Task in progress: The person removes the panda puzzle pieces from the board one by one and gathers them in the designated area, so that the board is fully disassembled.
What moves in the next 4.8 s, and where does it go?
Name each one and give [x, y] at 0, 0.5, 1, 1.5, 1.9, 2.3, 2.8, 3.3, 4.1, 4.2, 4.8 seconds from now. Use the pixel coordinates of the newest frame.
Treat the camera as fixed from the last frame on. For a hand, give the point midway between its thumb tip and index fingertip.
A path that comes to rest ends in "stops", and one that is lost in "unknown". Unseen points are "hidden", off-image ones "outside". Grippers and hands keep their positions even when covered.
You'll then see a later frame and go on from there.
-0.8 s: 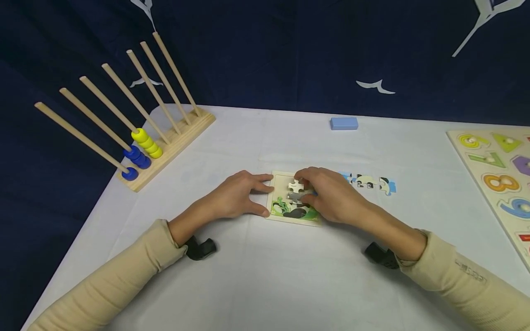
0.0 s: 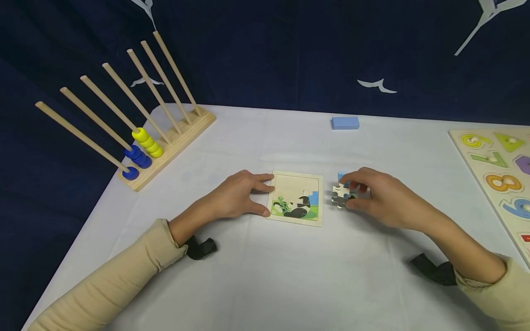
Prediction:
white and black panda torso puzzle piece: [341, 194] [367, 201] [368, 202] [369, 202] [369, 203] [370, 203] hidden hidden hidden hidden hidden
right hand: [350, 195] [375, 200] [376, 200] [377, 201] [376, 202] [377, 201] [363, 198] [324, 200] [312, 203] stops

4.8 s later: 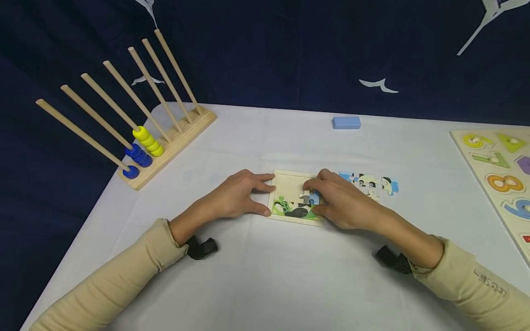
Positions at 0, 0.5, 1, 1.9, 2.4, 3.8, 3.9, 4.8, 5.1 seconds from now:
blue sky and panda arm puzzle piece: [311, 198] [311, 198] [313, 194] [357, 201] [386, 207] [396, 205] stops
right hand: [314, 200] [316, 197] [317, 194] [363, 204] [389, 209] [399, 207] [399, 207] [371, 206] [336, 208]

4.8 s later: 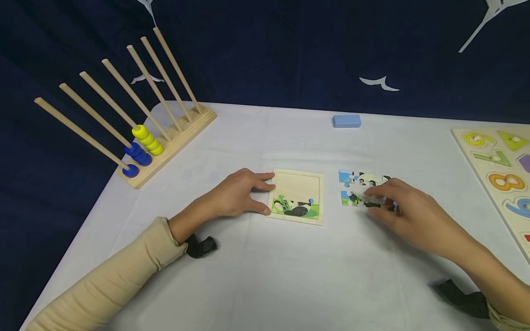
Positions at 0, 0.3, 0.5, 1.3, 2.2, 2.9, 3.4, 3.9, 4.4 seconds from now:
green bamboo corner puzzle piece: [281, 205] [281, 205] [281, 205] [281, 205] [281, 204] [281, 203] [280, 203] [289, 205] [300, 209]
right hand: [371, 205] [336, 207] [321, 206] [286, 209] [286, 205] [287, 204] [288, 205] [297, 207] [308, 210]

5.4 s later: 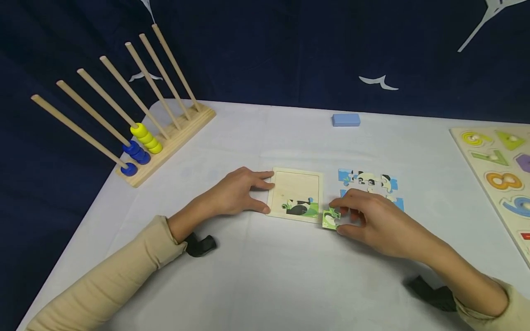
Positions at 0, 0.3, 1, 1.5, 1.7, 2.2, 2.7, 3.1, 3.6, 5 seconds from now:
green bamboo corner puzzle piece: [331, 219] [343, 219] [350, 217] stops
right hand: [340, 220] [350, 221] [356, 218] [357, 218] [356, 217] [349, 218] [331, 216] [316, 218] [302, 213] [309, 210]

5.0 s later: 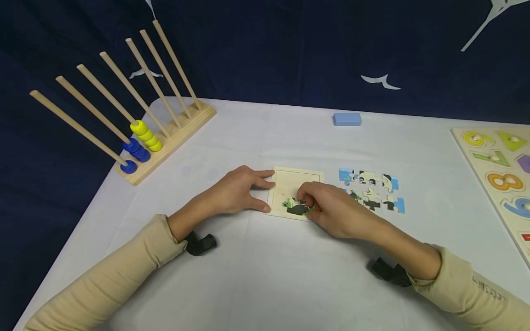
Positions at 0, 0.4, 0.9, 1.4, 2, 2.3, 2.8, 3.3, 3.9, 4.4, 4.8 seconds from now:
black panda leg puzzle piece: [296, 207] [297, 207] [295, 208] [307, 203] [336, 207] [349, 215] [366, 220] [376, 223] stops
right hand: [310, 209] [310, 209] [309, 209] [318, 204] [348, 208] [362, 217] [378, 220] [388, 223] stops

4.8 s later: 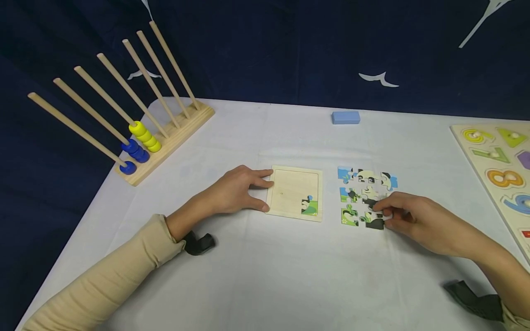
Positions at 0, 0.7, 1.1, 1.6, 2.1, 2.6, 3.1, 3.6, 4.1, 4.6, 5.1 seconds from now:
right hand: [385, 218] [350, 211] [324, 209] [316, 211] [314, 209] [319, 206] [320, 205] [313, 207] [310, 212] stops

